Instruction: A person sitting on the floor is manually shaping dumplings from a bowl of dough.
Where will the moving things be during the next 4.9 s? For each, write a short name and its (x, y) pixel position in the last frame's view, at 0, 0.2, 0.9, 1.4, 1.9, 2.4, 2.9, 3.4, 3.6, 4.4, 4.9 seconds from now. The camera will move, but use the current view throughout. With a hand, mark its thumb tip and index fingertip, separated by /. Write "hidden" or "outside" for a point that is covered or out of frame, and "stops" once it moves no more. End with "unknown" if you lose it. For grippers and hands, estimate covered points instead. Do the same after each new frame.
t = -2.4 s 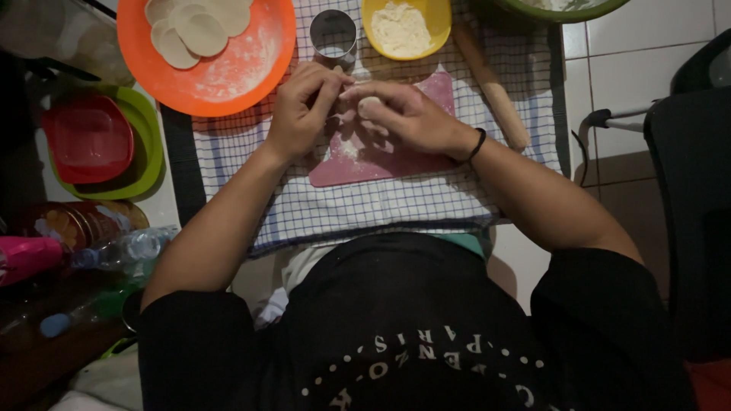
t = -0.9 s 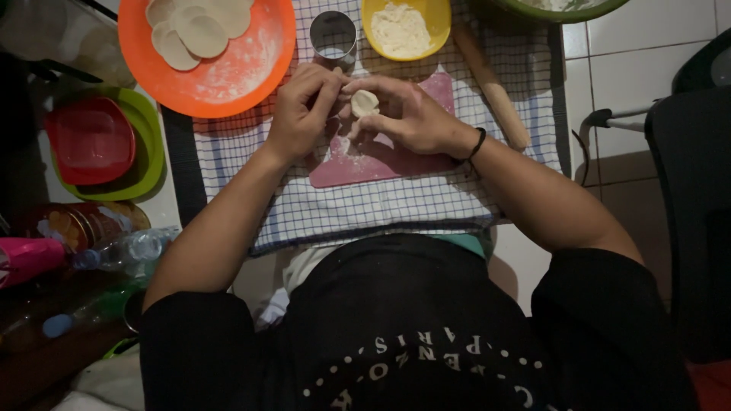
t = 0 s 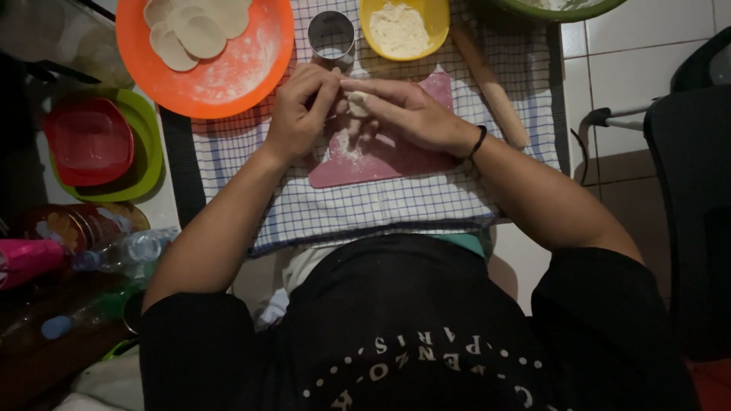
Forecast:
small piece of dough: (358, 104) (359, 108) (363, 113) (358, 111) (370, 112) (361, 108) (376, 105) (372, 99) (380, 103) stops
right hand: (368, 106)/(339, 82) (364, 113)/(338, 93) (362, 118)/(341, 98) (367, 118)/(339, 88) (369, 119)/(353, 116) (364, 133)/(342, 98) (367, 110)/(367, 125) (364, 118)/(347, 95) (368, 109)/(368, 120) (385, 88)/(370, 103) (369, 110)/(351, 98)

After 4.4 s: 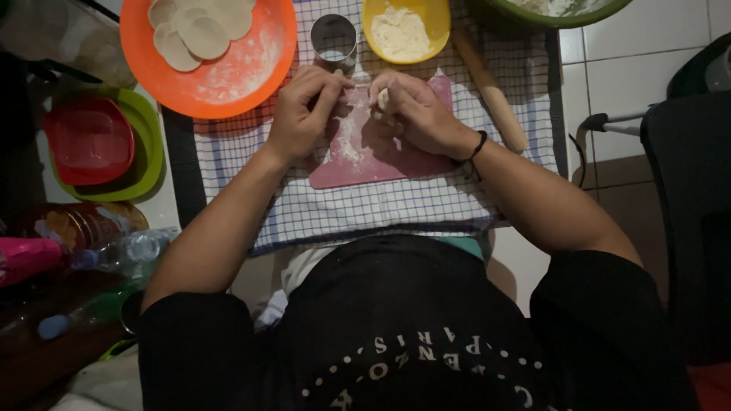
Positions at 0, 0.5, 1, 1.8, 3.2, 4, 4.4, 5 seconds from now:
small piece of dough: (384, 99) (383, 101) (380, 104) hidden hidden (369, 115) hidden hidden
right hand: (387, 89)/(372, 104) (371, 111)/(354, 99) (373, 107)/(367, 116) (383, 98)/(399, 136) (377, 93)/(394, 131) (359, 127)/(350, 112) (362, 112)/(350, 107) (375, 107)/(399, 140)

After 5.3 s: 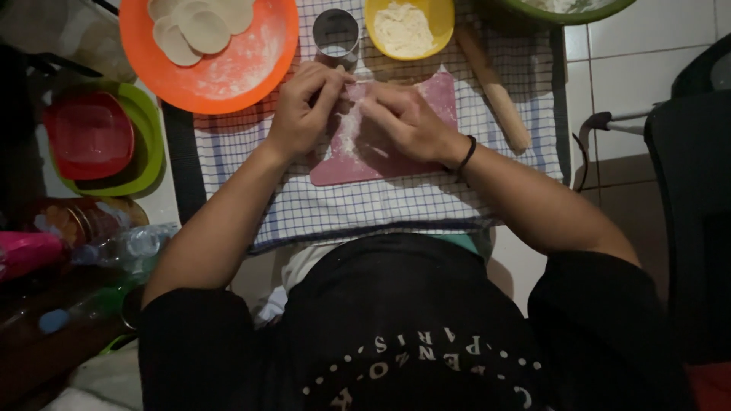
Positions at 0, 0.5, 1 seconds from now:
right hand: (367, 108)/(375, 121) (361, 122)/(356, 109) (369, 105)/(352, 99)

